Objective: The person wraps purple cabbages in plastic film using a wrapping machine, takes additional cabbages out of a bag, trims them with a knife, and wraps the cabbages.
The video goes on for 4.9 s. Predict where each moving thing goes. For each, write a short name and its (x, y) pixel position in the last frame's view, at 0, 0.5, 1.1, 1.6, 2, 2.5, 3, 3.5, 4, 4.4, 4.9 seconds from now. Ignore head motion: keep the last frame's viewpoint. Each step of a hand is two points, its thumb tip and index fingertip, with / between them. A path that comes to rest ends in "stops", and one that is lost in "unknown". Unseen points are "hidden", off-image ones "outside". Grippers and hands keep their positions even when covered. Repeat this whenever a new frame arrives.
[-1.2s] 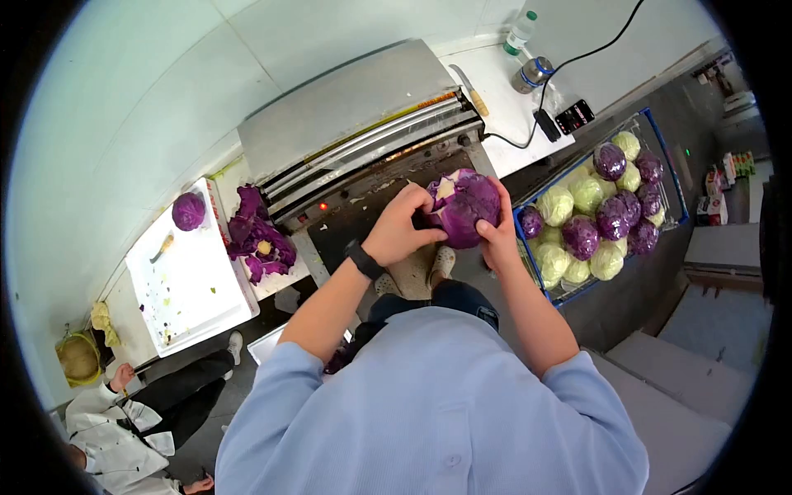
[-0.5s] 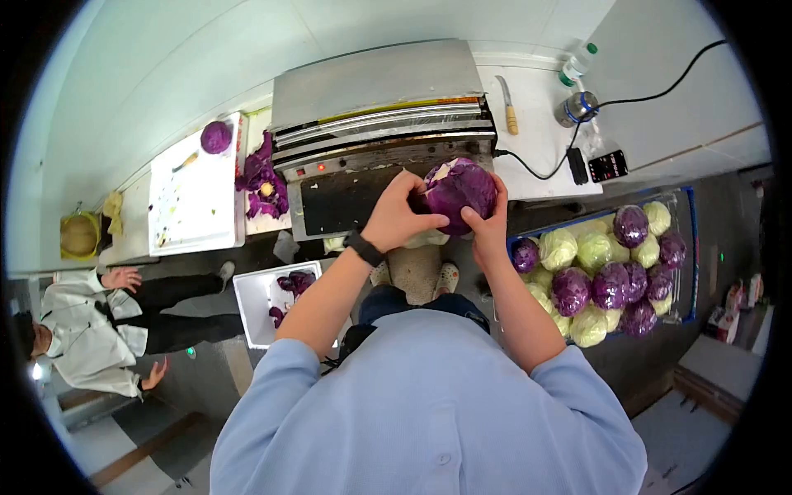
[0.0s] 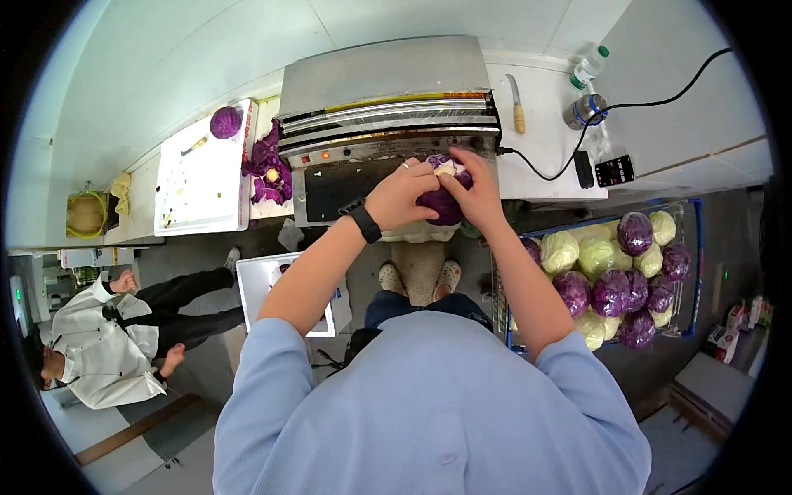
large purple cabbage: (444, 191) (448, 182) (448, 176) (444, 175) (423, 183) (454, 173) (479, 168) (482, 160) (449, 180) (430, 181) (427, 179)
purple cabbage leaf: hidden (405, 222) (357, 236) (248, 298) (229, 302) hidden hidden hidden hidden hidden hidden
purple cabbage leaf: hidden hidden hidden hidden hidden hidden hidden (449, 195) (247, 272) hidden hidden
left hand: (434, 217)/(431, 192) (416, 231)/(418, 226) (386, 254)/(386, 246) (264, 299)/(249, 294) (308, 255)/(302, 235) (422, 191)/(439, 163) (452, 187)/(466, 168) (425, 209)/(427, 203) (251, 272)/(246, 271) (296, 232)/(295, 218) (411, 203)/(405, 167)
right hand: (442, 179)/(454, 151) (463, 152)/(461, 150) (461, 142)/(462, 144) (457, 140)/(457, 145) (416, 178)/(444, 155) (457, 158)/(475, 138) (488, 154)/(488, 140) (472, 171)/(506, 135) (441, 171)/(488, 159) (428, 159)/(464, 161) (428, 159)/(464, 149)

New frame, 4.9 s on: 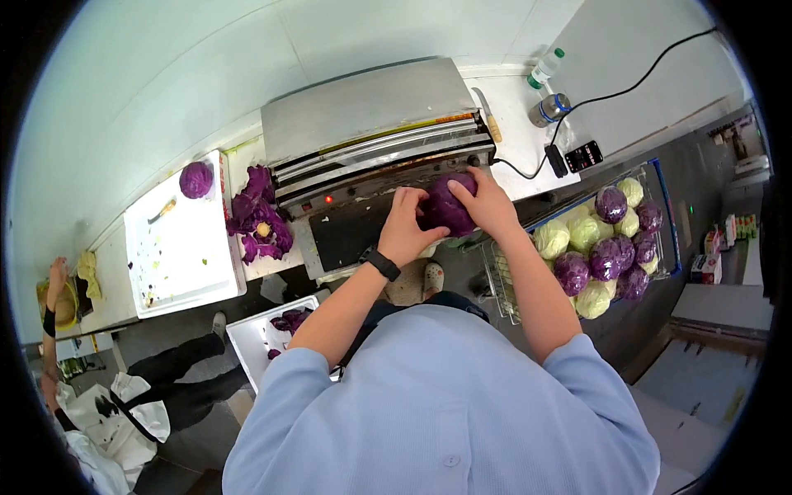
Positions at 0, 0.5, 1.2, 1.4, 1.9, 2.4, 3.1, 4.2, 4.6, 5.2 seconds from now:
large purple cabbage: (450, 204) (449, 202) (454, 197) (453, 198) (464, 191) (462, 196) (498, 207) (446, 201) (428, 190) (430, 203)
purple cabbage leaf: hidden hidden (430, 212) (434, 221) (450, 229) (282, 351) hidden hidden hidden hidden
left hand: (443, 230)/(429, 197) (442, 224)/(427, 196) (431, 219)/(427, 201) (432, 224)/(432, 211) (427, 235)/(431, 222) (285, 347)/(270, 342) (313, 276)/(309, 272) (253, 353)/(248, 344) (372, 252)/(356, 222) (366, 203)/(414, 173)
right hand: (450, 186)/(472, 169) (446, 182)/(469, 172) (461, 173)/(469, 156) (448, 198)/(467, 162) (476, 171)/(489, 167) (460, 202)/(475, 162) (542, 203)/(489, 196) (502, 181)/(442, 184) (475, 189)/(445, 162) (496, 239)/(484, 168)

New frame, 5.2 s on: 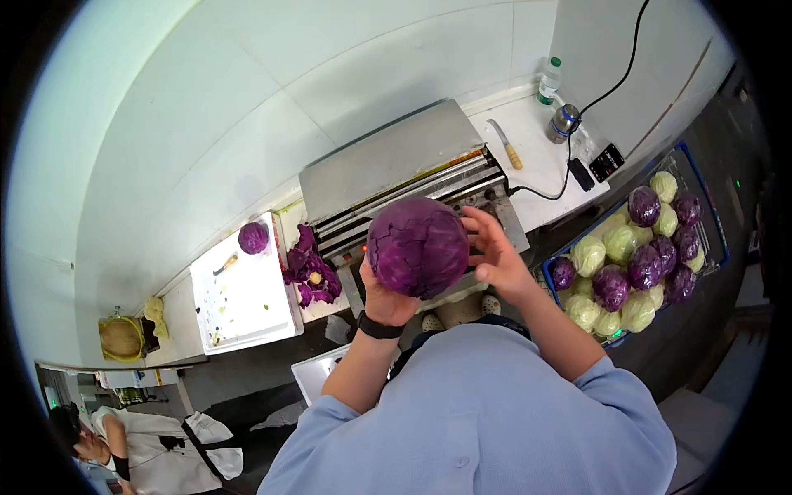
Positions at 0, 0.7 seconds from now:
large purple cabbage: (417, 247) (435, 265)
left hand: (362, 255)/(408, 223) (396, 303)/(390, 230)
right hand: (473, 272)/(468, 208) (440, 306)/(477, 248)

